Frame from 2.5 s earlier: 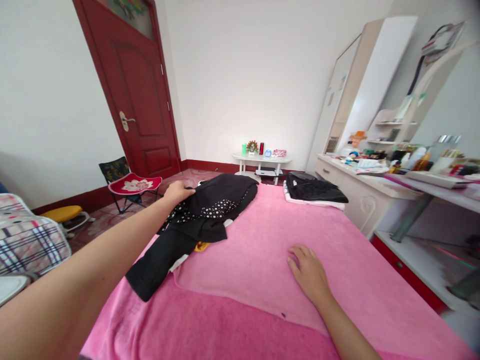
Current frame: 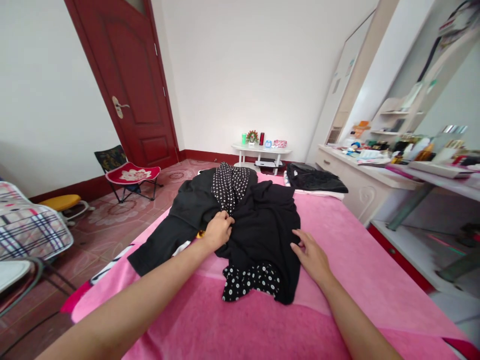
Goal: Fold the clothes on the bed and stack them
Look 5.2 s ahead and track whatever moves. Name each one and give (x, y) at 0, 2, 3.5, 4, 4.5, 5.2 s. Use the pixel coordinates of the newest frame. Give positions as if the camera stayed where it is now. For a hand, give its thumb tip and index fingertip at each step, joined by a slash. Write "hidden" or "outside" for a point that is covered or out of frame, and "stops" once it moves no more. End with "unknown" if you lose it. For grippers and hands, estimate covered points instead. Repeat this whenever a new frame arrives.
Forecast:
black top with polka-dot sleeves: (259, 232) (342, 267) (316, 288) (298, 248) (286, 222) (272, 217)
left hand: (231, 228)/(235, 225) (256, 290)/(262, 253) (226, 277)/(235, 276) unknown
right hand: (295, 243)/(294, 231) (408, 227)/(413, 220) (421, 327)/(398, 279) unknown

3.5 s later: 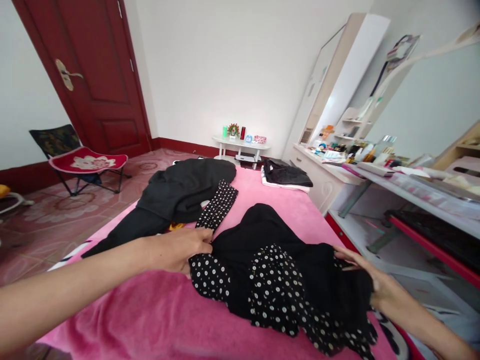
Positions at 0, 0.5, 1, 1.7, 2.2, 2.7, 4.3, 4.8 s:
black top with polka-dot sleeves: (277, 265) (266, 235) (258, 211) (247, 207) (243, 207) (253, 205) (265, 224) (255, 231)

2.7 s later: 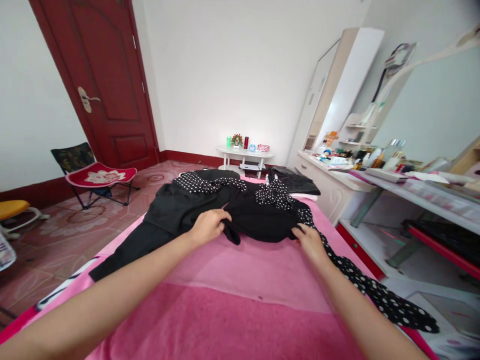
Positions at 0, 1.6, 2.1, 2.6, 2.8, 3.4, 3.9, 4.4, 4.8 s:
black top with polka-dot sleeves: (259, 215) (272, 235) (262, 244) (254, 265) (254, 265) (257, 229) (257, 238) (261, 221) (257, 235)
right hand: (294, 227)/(290, 230) (324, 261)/(327, 254) (356, 268)/(356, 259) (325, 276)/(322, 274) (290, 238)/(284, 233) (274, 185)/(275, 183) (271, 200)/(281, 195) (275, 179)/(281, 173) (258, 213)/(259, 206)

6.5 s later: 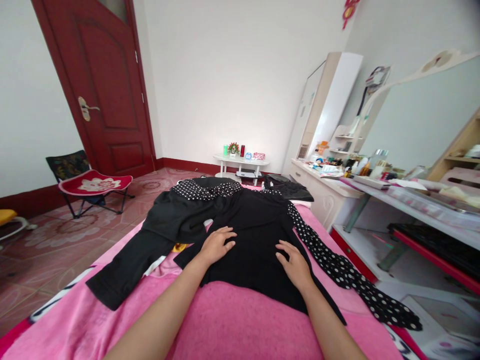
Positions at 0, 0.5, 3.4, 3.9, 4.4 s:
left hand: (234, 243)/(237, 235) (232, 242)/(237, 237) (232, 241)/(236, 237) (233, 243)/(237, 239) (223, 245)/(227, 242)

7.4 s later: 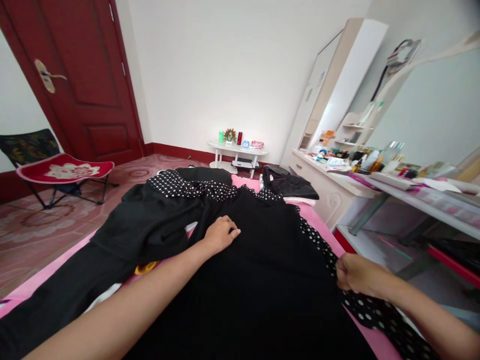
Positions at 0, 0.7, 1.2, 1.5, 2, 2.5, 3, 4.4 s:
black top with polka-dot sleeves: (259, 265) (256, 242) (256, 236) (253, 235) (251, 241) (251, 241) (251, 241) (247, 251)
left hand: (239, 230)/(237, 231) (238, 216)/(235, 223) (237, 216)/(236, 220) (236, 215)/(237, 217) (238, 214)/(237, 210) (238, 215)/(237, 212) (239, 220)/(239, 214) (252, 211)/(249, 203)
right hand: (344, 278)/(347, 281) (270, 196)/(271, 195) (261, 187)/(265, 183) (247, 186)/(250, 189) (254, 209)/(250, 202) (267, 219)/(267, 207) (257, 226)/(261, 217) (260, 224)/(264, 215)

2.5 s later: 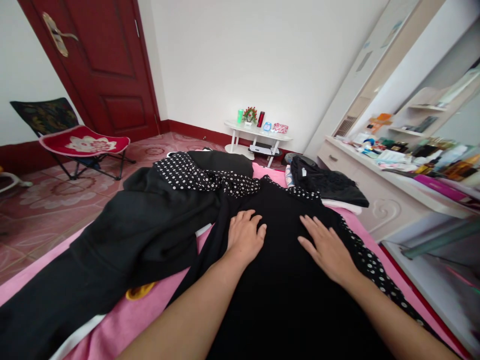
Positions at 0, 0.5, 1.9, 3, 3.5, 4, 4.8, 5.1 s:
black top with polka-dot sleeves: (281, 265) (281, 265) (270, 268) (254, 294) (267, 285) outside (275, 341) outside
left hand: (265, 225)/(263, 218) (265, 232)/(265, 222) (279, 217)/(275, 204) (205, 176)/(195, 176) (189, 171)/(184, 166) (267, 117)/(277, 99) (161, 355)/(150, 342) outside
right hand: (303, 233)/(302, 215) (290, 243)/(293, 228) (294, 240)/(297, 226) (292, 273)/(299, 251) (293, 273)/(300, 251) (297, 277)/(301, 254) (306, 260)/(301, 247) (333, 224)/(324, 215)

